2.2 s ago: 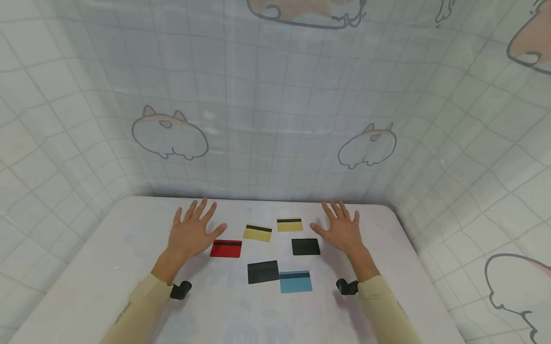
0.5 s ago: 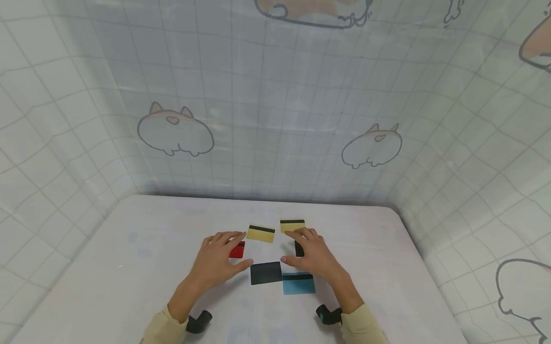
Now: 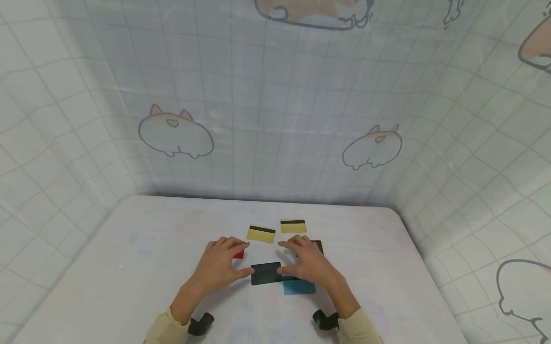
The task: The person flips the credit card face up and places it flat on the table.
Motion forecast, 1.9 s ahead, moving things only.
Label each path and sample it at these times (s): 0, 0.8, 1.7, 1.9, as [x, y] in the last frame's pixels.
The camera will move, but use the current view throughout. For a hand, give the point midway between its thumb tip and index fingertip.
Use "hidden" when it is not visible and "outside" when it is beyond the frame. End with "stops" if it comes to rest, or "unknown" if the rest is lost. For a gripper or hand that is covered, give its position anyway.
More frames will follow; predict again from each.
left hand: [242, 261] [245, 267] [247, 275] [247, 275]
right hand: [270, 259] [266, 268] [265, 272] [265, 273]

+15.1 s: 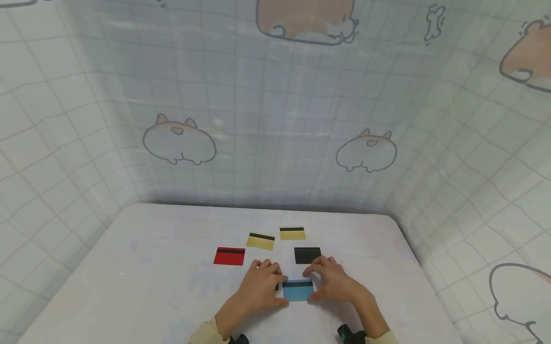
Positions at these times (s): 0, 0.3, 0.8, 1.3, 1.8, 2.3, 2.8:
light blue VIP card: [298, 290] [298, 290] [298, 291] [297, 292] [297, 292] [297, 287] [294, 278]
left hand: [281, 296] [280, 297] [279, 297] [279, 297] [279, 296] [278, 291] [275, 283]

